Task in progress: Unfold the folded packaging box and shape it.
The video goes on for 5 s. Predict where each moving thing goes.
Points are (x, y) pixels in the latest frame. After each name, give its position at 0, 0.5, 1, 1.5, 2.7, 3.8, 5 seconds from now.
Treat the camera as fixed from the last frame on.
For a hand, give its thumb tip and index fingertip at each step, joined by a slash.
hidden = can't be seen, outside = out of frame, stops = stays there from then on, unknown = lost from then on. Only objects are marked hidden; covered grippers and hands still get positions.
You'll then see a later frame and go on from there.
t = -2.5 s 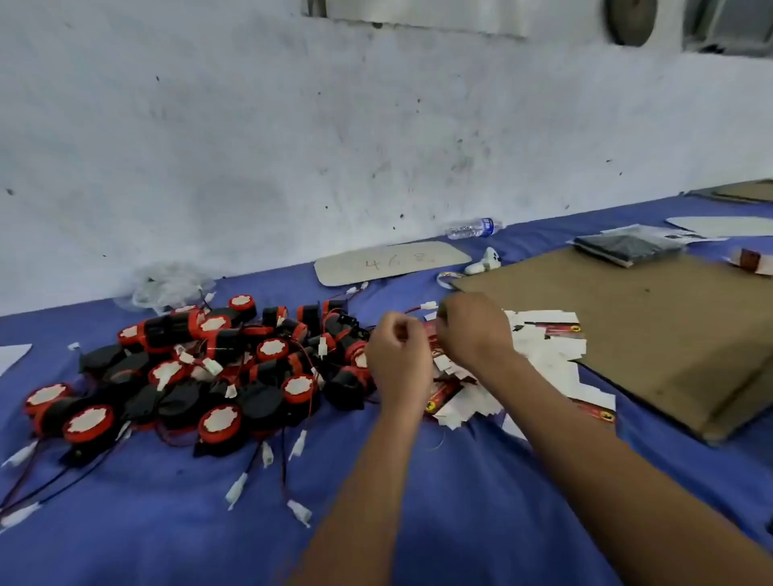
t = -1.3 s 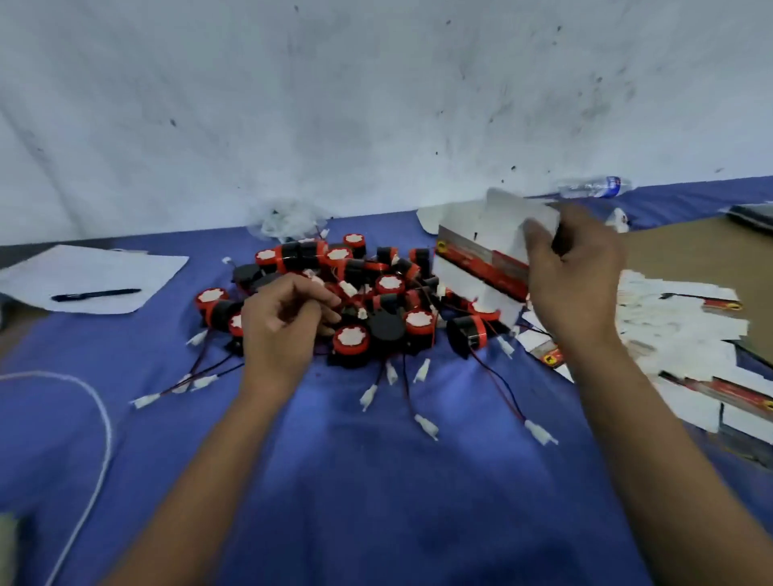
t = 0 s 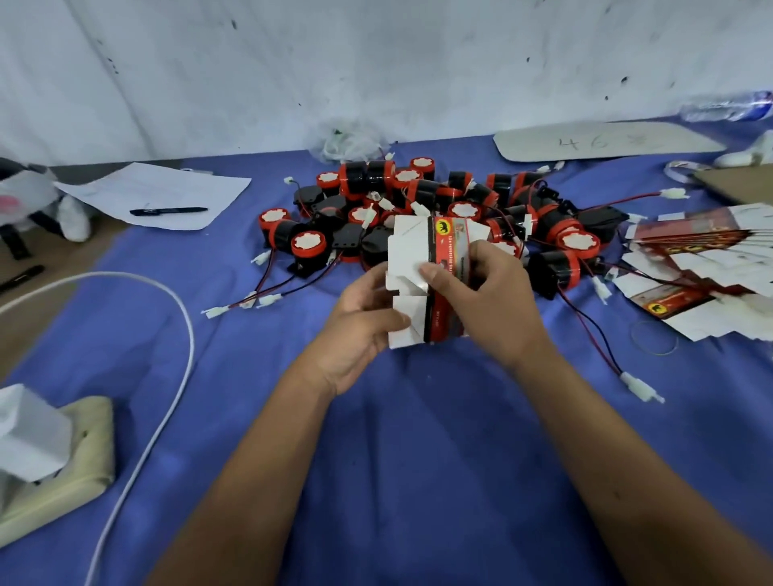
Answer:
red and white packaging box: (435, 280) (430, 293) (386, 304) (423, 266) (432, 273) (425, 286) (396, 269)
left hand: (409, 322)/(421, 265) (415, 297)/(423, 270) (365, 271)/(373, 256) (394, 276)/(408, 237) (428, 278)/(432, 233) (433, 320)/(410, 240) (397, 270)/(374, 261)
right hand: (422, 266)/(452, 281) (422, 269)/(426, 255) (368, 380)/(383, 274) (415, 285)/(446, 229) (432, 278)/(437, 223) (421, 285)/(427, 241) (466, 268)/(448, 240)

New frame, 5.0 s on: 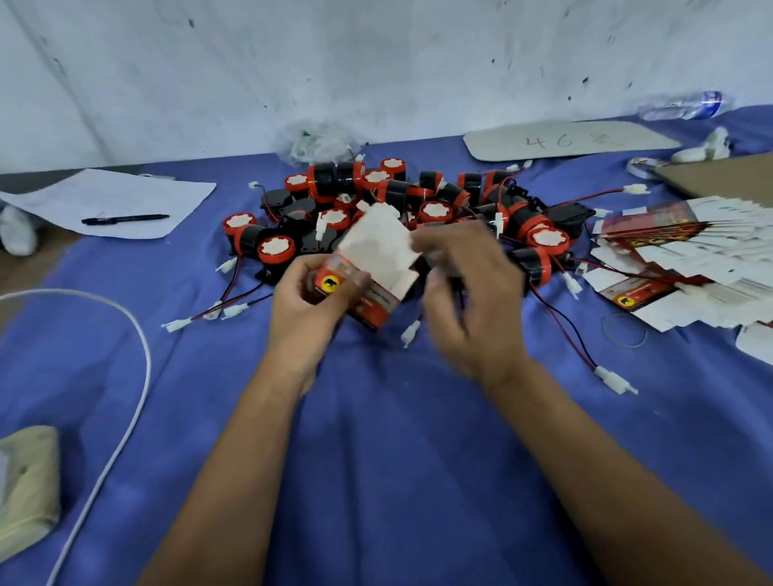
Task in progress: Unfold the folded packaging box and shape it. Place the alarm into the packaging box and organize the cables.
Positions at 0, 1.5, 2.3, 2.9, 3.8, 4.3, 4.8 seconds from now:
red and white packaging box: (366, 272) (379, 302) (376, 292) (369, 299) (365, 294) (357, 277) (373, 296)
red and black wired alarm: (531, 266) (387, 273) (367, 292) (368, 293) (369, 294) hidden hidden
left hand: (366, 273)/(343, 265) (355, 296)/(373, 280) (363, 284)/(365, 275) (357, 311)/(374, 283) (356, 284)/(358, 286) (364, 290)/(345, 274) (364, 295)/(343, 284)
right hand: (436, 269)/(417, 240) (388, 303)/(380, 238) (430, 265)/(429, 268) (361, 286)/(366, 263) (384, 252)/(377, 246) (365, 277)/(354, 270) (365, 282)/(365, 300)

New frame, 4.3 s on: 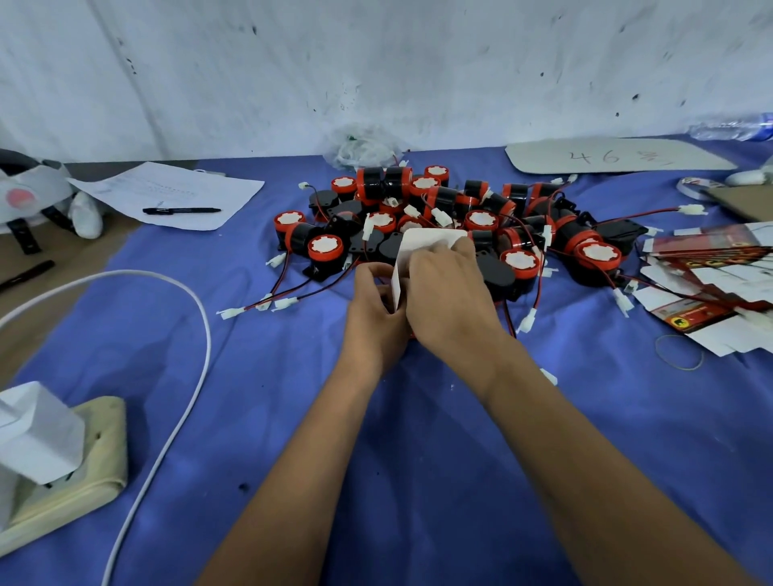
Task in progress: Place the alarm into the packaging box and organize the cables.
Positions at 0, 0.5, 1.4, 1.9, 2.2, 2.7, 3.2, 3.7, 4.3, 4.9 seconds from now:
red and white packaging box: (408, 278) (424, 297) (427, 295) (423, 294) (425, 285) (429, 295) (435, 303) (436, 308) stops
left hand: (413, 291)/(396, 274) (413, 295)/(393, 284) (431, 306)/(406, 286) (428, 318)/(402, 288) (427, 320)/(401, 289) (426, 278)/(406, 285) (431, 291)/(421, 271) (412, 288)/(427, 269) (432, 291)/(438, 289) (449, 326)/(437, 261)
right hand: (418, 278)/(406, 271) (419, 283)/(419, 300) (420, 279)/(409, 285) (405, 296)/(400, 300) (413, 298)/(426, 316) (460, 252)/(445, 279) (454, 289)/(441, 256) (450, 296)/(444, 281) (443, 300)/(437, 282) (458, 279)/(447, 261)

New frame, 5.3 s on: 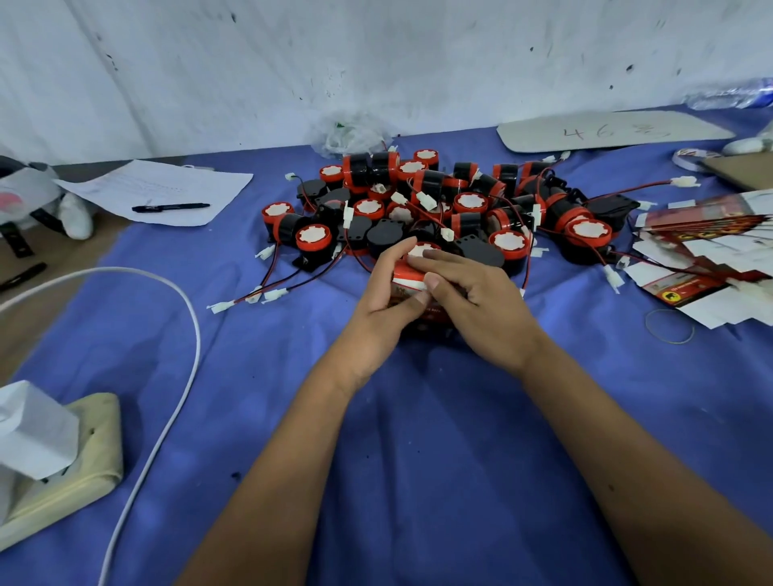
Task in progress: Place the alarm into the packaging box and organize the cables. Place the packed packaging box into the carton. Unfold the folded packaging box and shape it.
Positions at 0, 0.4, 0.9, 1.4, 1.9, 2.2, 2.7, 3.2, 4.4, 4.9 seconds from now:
red and white packaging box: (418, 290) (422, 294) (423, 297) (418, 299) (566, 233) hidden hidden hidden hidden hidden
red and white packaging box: hidden hidden hidden hidden hidden hidden hidden hidden outside (449, 305)
left hand: (427, 288)/(421, 240) (405, 265)/(422, 267) (412, 261)/(416, 276) (392, 280)/(408, 275) (530, 203)/(570, 204) unknown
right hand: (430, 276)/(410, 257) (436, 291)/(424, 271) (436, 294)/(435, 283) (426, 300)/(426, 288) (585, 240)/(585, 211) unknown

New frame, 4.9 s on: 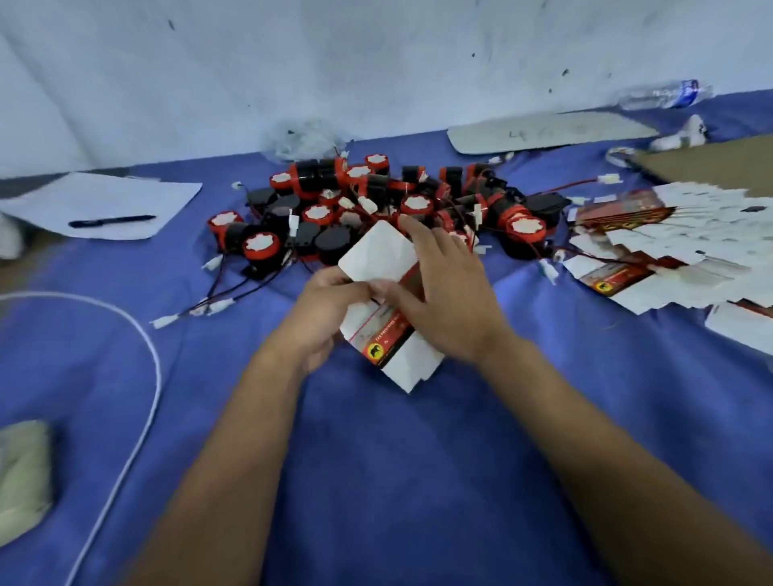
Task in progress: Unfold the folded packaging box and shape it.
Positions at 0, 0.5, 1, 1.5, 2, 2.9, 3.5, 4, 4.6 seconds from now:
red and white packaging box: (390, 308) (379, 261) (404, 278) (353, 255) (362, 252) (397, 252) (401, 239) (396, 255) (409, 264)
left hand: (376, 290)/(387, 279) (336, 262)/(349, 259) (429, 314)/(362, 199) (340, 232)/(310, 204) (388, 260)/(357, 230) (383, 259)/(372, 212) (400, 266)/(406, 237) (404, 270)/(398, 255) (425, 297)/(391, 228)
right hand: (377, 277)/(404, 220) (367, 297)/(407, 207) (408, 252)/(380, 266) (381, 269)/(382, 234) (401, 256)/(377, 232) (406, 262)/(400, 235) (417, 254)/(429, 250) (405, 253)/(414, 238) (410, 261)/(415, 240)

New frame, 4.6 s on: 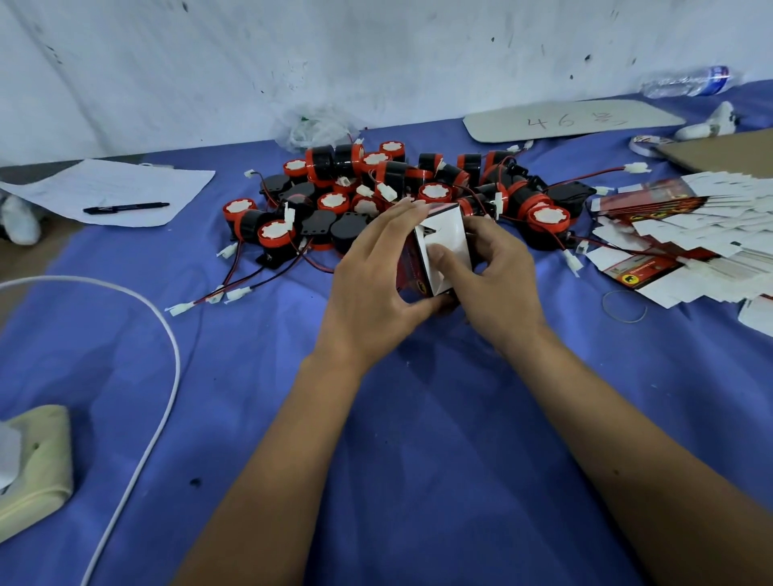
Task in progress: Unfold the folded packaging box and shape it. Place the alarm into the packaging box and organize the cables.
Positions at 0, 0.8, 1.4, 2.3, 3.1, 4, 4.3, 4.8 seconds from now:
red and white packaging box: (435, 250) (451, 253) (395, 246) (382, 272) (332, 259) (411, 292) (414, 319) (400, 284)
red and black wired alarm: (475, 234) (475, 234) (475, 234) (476, 253) (403, 329) (432, 237) (401, 257) (411, 261)
left hand: (452, 284)/(417, 212) (473, 298)/(433, 215) (384, 223)/(370, 208) (354, 283)/(360, 266) (303, 270)/(303, 279) (377, 268)/(381, 284) (382, 275)/(390, 283) (381, 281)/(394, 273)
right hand: (436, 247)/(441, 226) (449, 257)/(456, 212) (399, 302)/(382, 247) (461, 238)/(461, 196) (400, 290)/(438, 302) (435, 243)/(456, 197) (394, 256)/(407, 219) (396, 280)/(409, 234)

